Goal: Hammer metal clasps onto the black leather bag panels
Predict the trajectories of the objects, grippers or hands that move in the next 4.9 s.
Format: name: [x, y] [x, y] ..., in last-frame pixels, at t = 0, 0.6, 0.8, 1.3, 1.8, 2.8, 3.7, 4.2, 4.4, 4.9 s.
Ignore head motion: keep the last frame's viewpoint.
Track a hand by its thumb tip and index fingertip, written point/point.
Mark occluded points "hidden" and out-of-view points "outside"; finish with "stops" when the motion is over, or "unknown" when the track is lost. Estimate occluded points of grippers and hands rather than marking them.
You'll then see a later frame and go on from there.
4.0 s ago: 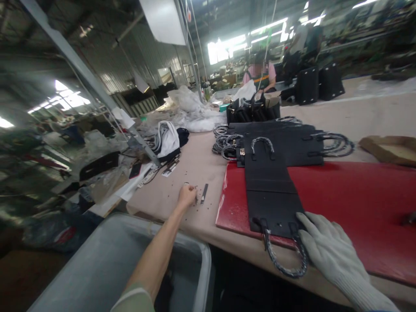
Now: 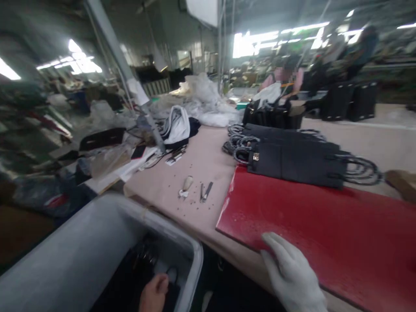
black leather bag panel with handles: [296, 164] [296, 164] [299, 167] [277, 171] [289, 205] [298, 213] stops
punch tool wrapped in white tape: [186, 186] [186, 186] [186, 186] [186, 186] [186, 186] [186, 186] [186, 186] [190, 180] [226, 201] [256, 230]
right hand: [268, 250]/[264, 237] [326, 256]/[330, 243] [327, 259]/[333, 245] [323, 261]/[331, 244] [321, 261]/[333, 249] [309, 263]/[308, 236] [300, 260]/[301, 230] [296, 263]/[301, 231] [296, 261]/[300, 231] [297, 256]/[300, 231]

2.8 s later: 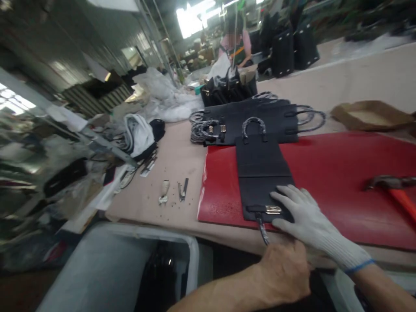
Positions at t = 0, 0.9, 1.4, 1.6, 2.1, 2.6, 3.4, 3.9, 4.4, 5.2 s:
claw hammer with orange and black handle: [401, 201] [401, 201] [401, 201] [401, 201] [401, 201] [401, 201] [401, 201] [401, 201] [401, 201] outside
punch tool wrapped in white tape: [164, 191] [163, 191] [159, 186] [194, 193] [227, 208] [231, 211] [231, 214] [235, 209] [240, 203] [249, 198]
left hand: [308, 269]/[300, 247] [169, 191]/[163, 196] [175, 186]/[169, 189] [209, 193]/[208, 190] [241, 205]/[241, 200] [245, 207]/[243, 201] [246, 209]/[244, 203] [248, 207]/[248, 200] [251, 206]/[252, 200] [252, 207]/[254, 205]
right hand: [275, 216]/[271, 193] [268, 217]/[264, 191] [266, 220]/[264, 192] [265, 219]/[264, 192] [264, 214]/[264, 192] [265, 213]/[265, 192] [266, 212]/[264, 192] [266, 213]/[265, 192] [338, 205]/[346, 192] [407, 229]/[393, 224]

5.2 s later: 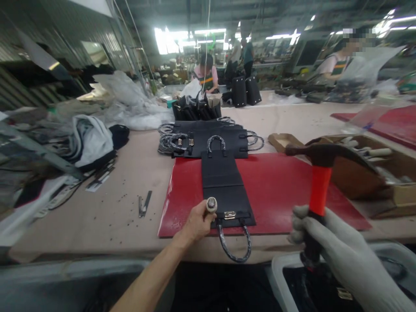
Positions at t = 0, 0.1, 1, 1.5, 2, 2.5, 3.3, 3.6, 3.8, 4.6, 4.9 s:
claw hammer with orange and black handle: [318, 198] [310, 205] [251, 224] [280, 199] [291, 215] stops
punch tool wrapped in white tape: [212, 206] [213, 206] [212, 211] [213, 206] [191, 203] [209, 211] [225, 211] [224, 212] [222, 210] [225, 206] [225, 207]
left hand: [214, 214]/[215, 212] [214, 214]/[215, 212] [213, 215]/[215, 214] [216, 214]/[216, 211] [203, 205]/[201, 202] [220, 213]/[217, 209] [236, 214]/[231, 208] [235, 215]/[232, 209] [233, 214]/[230, 208] stops
right hand: [299, 215]/[296, 214] [292, 214]/[285, 210] [251, 225]/[258, 232] [270, 213]/[273, 202] [244, 219]/[241, 206] [246, 224]/[240, 208] [245, 225]/[243, 203] stops

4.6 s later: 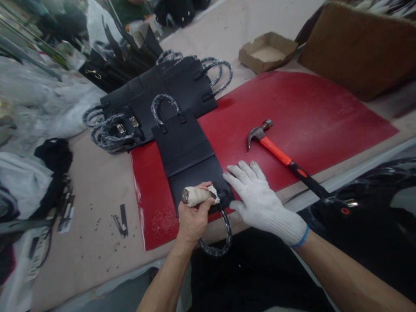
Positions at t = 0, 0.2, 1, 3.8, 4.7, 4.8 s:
claw hammer with orange and black handle: [287, 161] [287, 161] [279, 155] [290, 155] stops
punch tool wrapped in white tape: [198, 195] [199, 196] [211, 193] [147, 194] [123, 220] [123, 220]
left hand: [212, 196]/[208, 191] [212, 196]/[210, 190] [219, 198]/[219, 188] [147, 204]/[149, 206] [146, 217]/[148, 213] [167, 217]/[169, 212]
right hand: [234, 200]/[224, 176] [234, 199]/[224, 176] [277, 175]/[280, 159] [223, 204]/[214, 185] [219, 200]/[211, 190] [215, 202]/[210, 194]

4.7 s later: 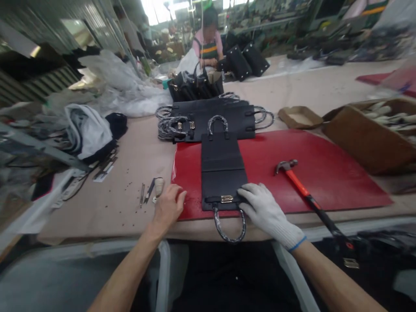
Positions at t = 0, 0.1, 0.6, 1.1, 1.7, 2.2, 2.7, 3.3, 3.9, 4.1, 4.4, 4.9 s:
dark steel punch: [150, 189] [150, 189] [150, 189] [150, 189] [150, 189] [150, 189] [150, 189] [150, 189] [150, 186] [149, 187] [159, 183] [171, 189]
left hand: [183, 191]/[183, 190] [200, 198]/[201, 195] [211, 202]/[216, 203] [205, 203]/[213, 207] [209, 205]/[217, 203] [171, 188]/[176, 185] [147, 188]/[145, 192] [146, 191]/[143, 196] [152, 190]/[150, 190] [152, 186]/[148, 187] [160, 180]/[155, 182] [177, 188]/[173, 186]
right hand: [243, 201]/[238, 192] [240, 201]/[236, 195] [237, 197]/[235, 201] [248, 204]/[238, 210] [237, 207]/[232, 191] [236, 205]/[232, 188] [234, 204]/[232, 188] [237, 208]/[231, 190] stops

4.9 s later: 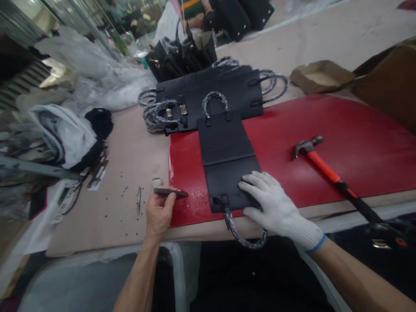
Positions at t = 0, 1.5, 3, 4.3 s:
claw hammer with orange and black handle: [332, 175] [332, 175] hidden [290, 177]
dark steel punch: [170, 192] [223, 195] [234, 195] [233, 193]
left hand: [176, 192]/[172, 189] [227, 197]/[228, 193] [234, 197]/[239, 193] [234, 197]/[239, 194]

